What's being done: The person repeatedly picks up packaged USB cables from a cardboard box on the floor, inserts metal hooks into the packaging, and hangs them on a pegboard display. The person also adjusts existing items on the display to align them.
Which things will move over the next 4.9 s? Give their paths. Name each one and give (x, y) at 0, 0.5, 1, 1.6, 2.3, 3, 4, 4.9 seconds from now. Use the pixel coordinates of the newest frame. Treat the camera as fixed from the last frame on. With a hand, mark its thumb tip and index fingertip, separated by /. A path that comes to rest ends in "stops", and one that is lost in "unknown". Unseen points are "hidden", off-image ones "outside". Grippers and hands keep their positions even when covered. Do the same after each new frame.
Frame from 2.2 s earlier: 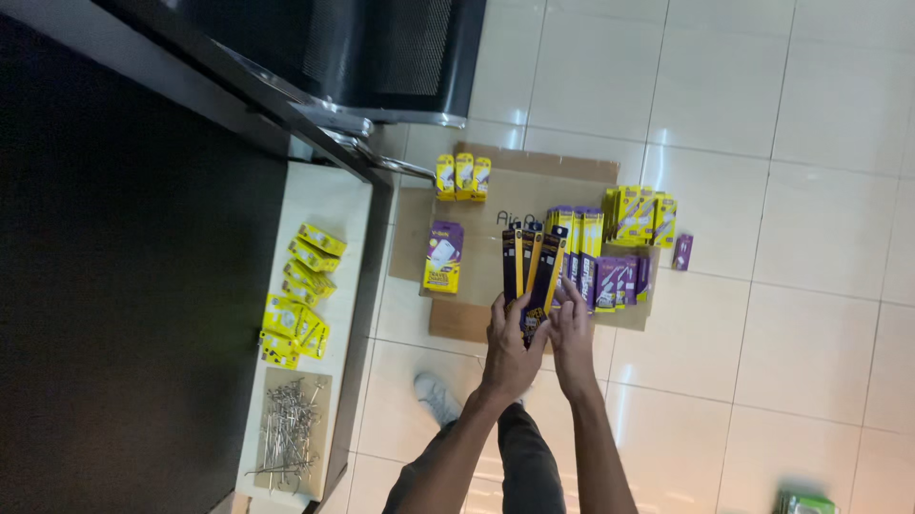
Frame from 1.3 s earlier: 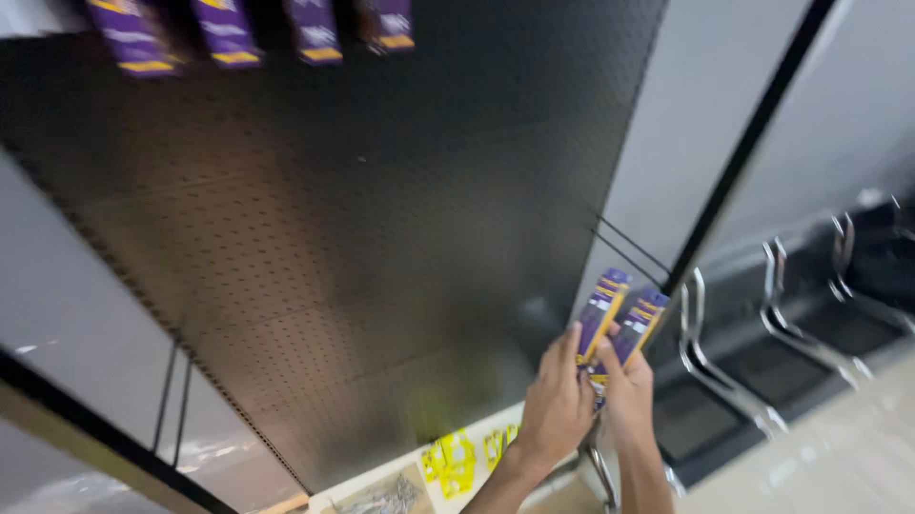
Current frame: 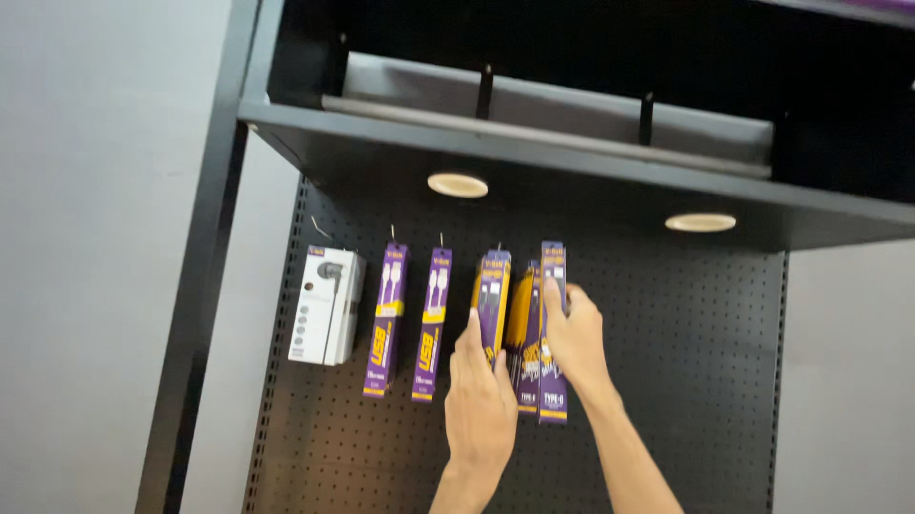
purple and orange Type-C cable package: (490, 321) (490, 322) (521, 332) (561, 359) (571, 365) (574, 371) (560, 330) (503, 329)
purple and orange Type-C cable package: hidden hidden hidden (497, 310) (494, 312) (489, 327) stops
left hand: (505, 363)/(474, 320) (502, 362)/(471, 320) (525, 375)/(494, 333) (493, 339)/(494, 324) (499, 346)/(484, 298) (507, 374)/(490, 322) (503, 385)/(467, 347) (489, 389)/(463, 359)
right hand: (544, 294)/(546, 301) (535, 317)/(555, 326) (526, 337)/(504, 338) (564, 341)/(539, 362) (571, 346)/(547, 359) (578, 351)/(561, 360) (562, 303)/(559, 312) (510, 308)/(514, 312)

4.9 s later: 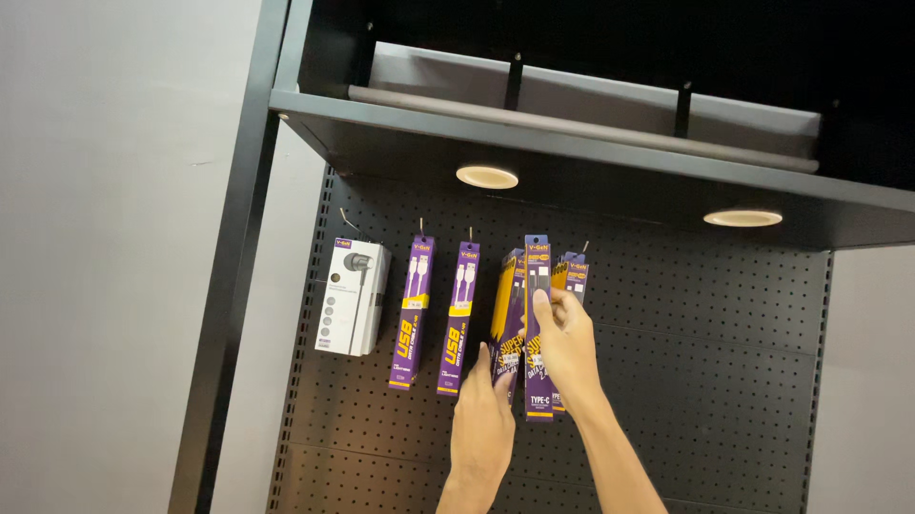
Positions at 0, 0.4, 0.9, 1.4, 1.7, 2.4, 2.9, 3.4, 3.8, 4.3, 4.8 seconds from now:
purple and orange Type-C cable package: (538, 328) (532, 328) (526, 332) (517, 334) (515, 332) (522, 341) stops
left hand: (512, 385)/(486, 353) (513, 367)/(486, 340) (520, 370)/(490, 340) (512, 391)/(488, 361) (521, 396)/(490, 364) (509, 477)/(480, 461) (551, 486)/(549, 476) (544, 324)/(516, 280) (544, 256)/(532, 248) (536, 254)/(536, 251) (590, 349)/(587, 330)
right hand: (536, 303)/(539, 307) (534, 302)/(533, 308) (527, 304)/(525, 312) (517, 359)/(533, 357) (501, 390)/(503, 379) (526, 478)/(541, 469) (585, 423)/(583, 419) (577, 266)/(574, 253) (573, 263)/(573, 256) (575, 264)/(574, 258) (597, 378)/(624, 345)

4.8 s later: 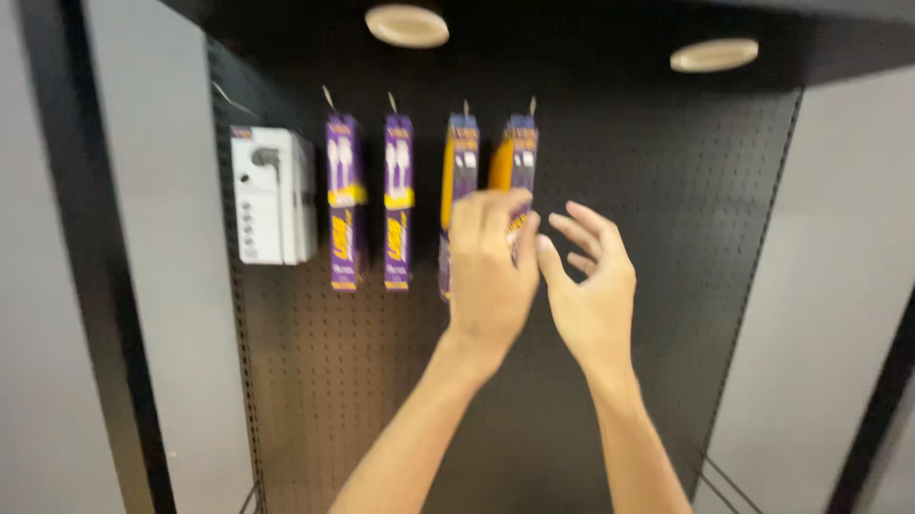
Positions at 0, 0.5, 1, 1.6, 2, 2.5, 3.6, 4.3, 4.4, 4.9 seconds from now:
left hand: (534, 222)/(530, 202) outside outside outside outside outside outside outside outside outside
right hand: (543, 253)/(572, 214) outside outside outside outside outside outside outside outside outside

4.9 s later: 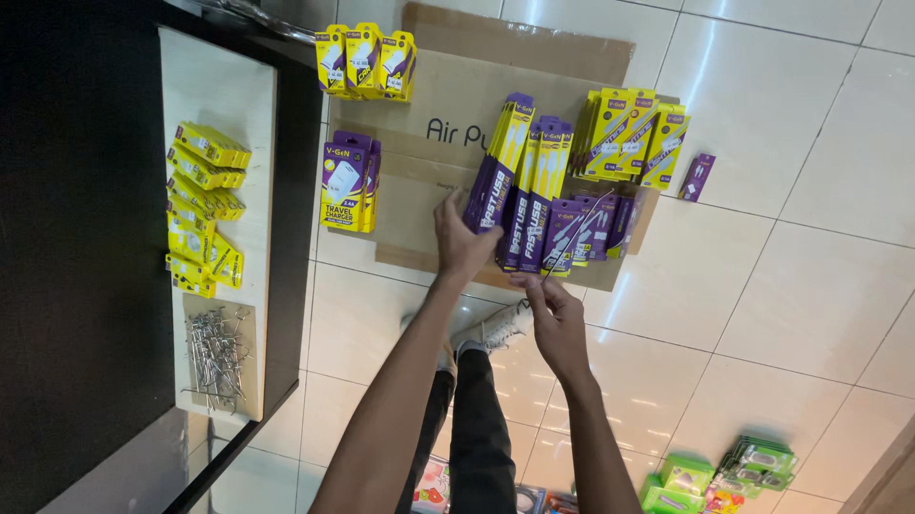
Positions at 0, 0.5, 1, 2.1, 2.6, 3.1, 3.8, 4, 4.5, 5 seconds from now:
metal pegboard hook: (572, 240) (562, 236) (543, 234) hidden hidden hidden hidden hidden hidden hidden
bunch of yellow and purple Fast USB cable packages: (497, 167) (500, 160) (466, 166) hidden hidden hidden hidden hidden hidden hidden
left hand: (506, 241)/(464, 201) (485, 223)/(465, 190) (484, 237)/(468, 220) unknown
right hand: (532, 285)/(511, 288) (521, 283)/(502, 285) (524, 266)/(497, 285) unknown

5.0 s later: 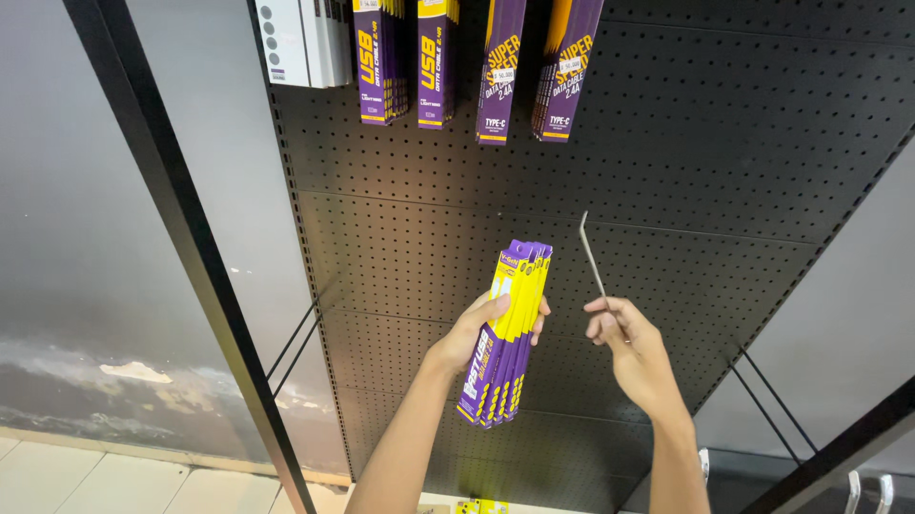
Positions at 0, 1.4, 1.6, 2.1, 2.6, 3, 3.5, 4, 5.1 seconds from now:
metal pegboard hook: (593, 267) (584, 305) (573, 301) (587, 280) (658, 299) (671, 320) (717, 462) outside outside
bunch of yellow and purple Fast USB cable packages: (505, 333) (471, 364) (469, 360) (514, 397) (524, 424) (521, 414) (591, 452) outside outside
yellow and purple Fast USB cable package: hidden hidden hidden hidden (568, 430) (669, 479) outside outside outside
left hand: (517, 300)/(544, 303) (450, 324)/(544, 318) (450, 315)/(527, 319) (516, 344)/(569, 355) (537, 386)/(572, 379) (514, 379)/(560, 370) (589, 411)/(650, 429) outside outside
right hand: (607, 326)/(587, 318) (610, 330)/(609, 325) (597, 324)/(586, 326) (580, 331)/(561, 329) (635, 348)/(614, 360) (678, 371)/(660, 371) outside/(726, 508) outside outside

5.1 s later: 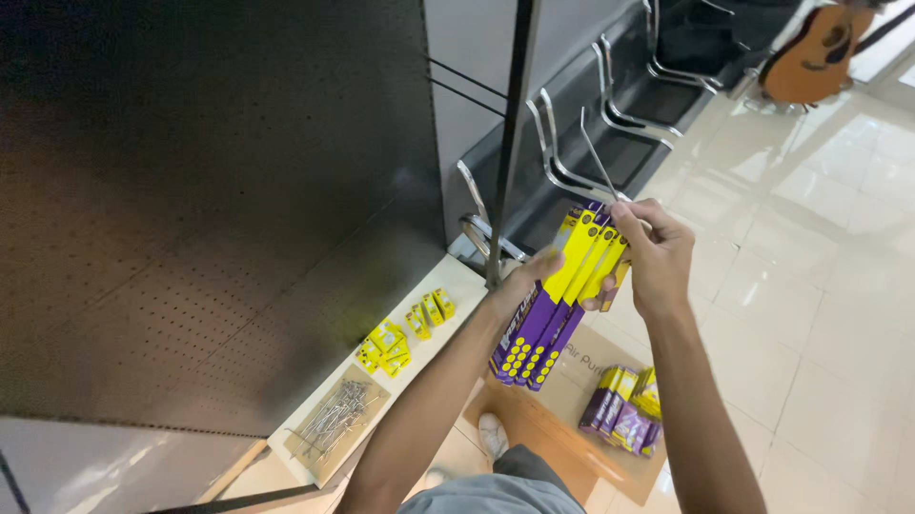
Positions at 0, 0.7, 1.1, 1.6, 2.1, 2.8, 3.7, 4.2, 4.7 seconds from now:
metal pegboard hook: (600, 166) (469, 171) (531, 72) (490, 158) (483, 144) (512, 116) (473, 170) (480, 141) (496, 129)
bunch of yellow and purple Fast USB cable packages: (553, 294) (446, 266) (420, 251) (408, 214) (447, 231) (448, 239) (389, 199) (442, 233) (457, 236)
yellow and purple Fast USB cable package: (585, 303) (487, 248) (500, 230) (553, 257) (527, 244) (502, 216) (518, 250) (492, 250) (497, 252)
left hand: (573, 261)/(617, 253) (475, 270)/(473, 228) (447, 223)/(440, 191) (431, 205)/(435, 172) (485, 226)/(489, 192) (489, 219)/(487, 198) (412, 174)/(427, 146) (468, 204)/(486, 190) (489, 181)/(493, 183)
right hand: (614, 215)/(612, 216) (508, 166)/(500, 157) (533, 129)/(521, 120) (523, 192)/(515, 177) (515, 183)/(510, 160) (530, 144)/(516, 140) (500, 198)/(495, 185) (502, 182)/(501, 172) (502, 170)/(498, 153)

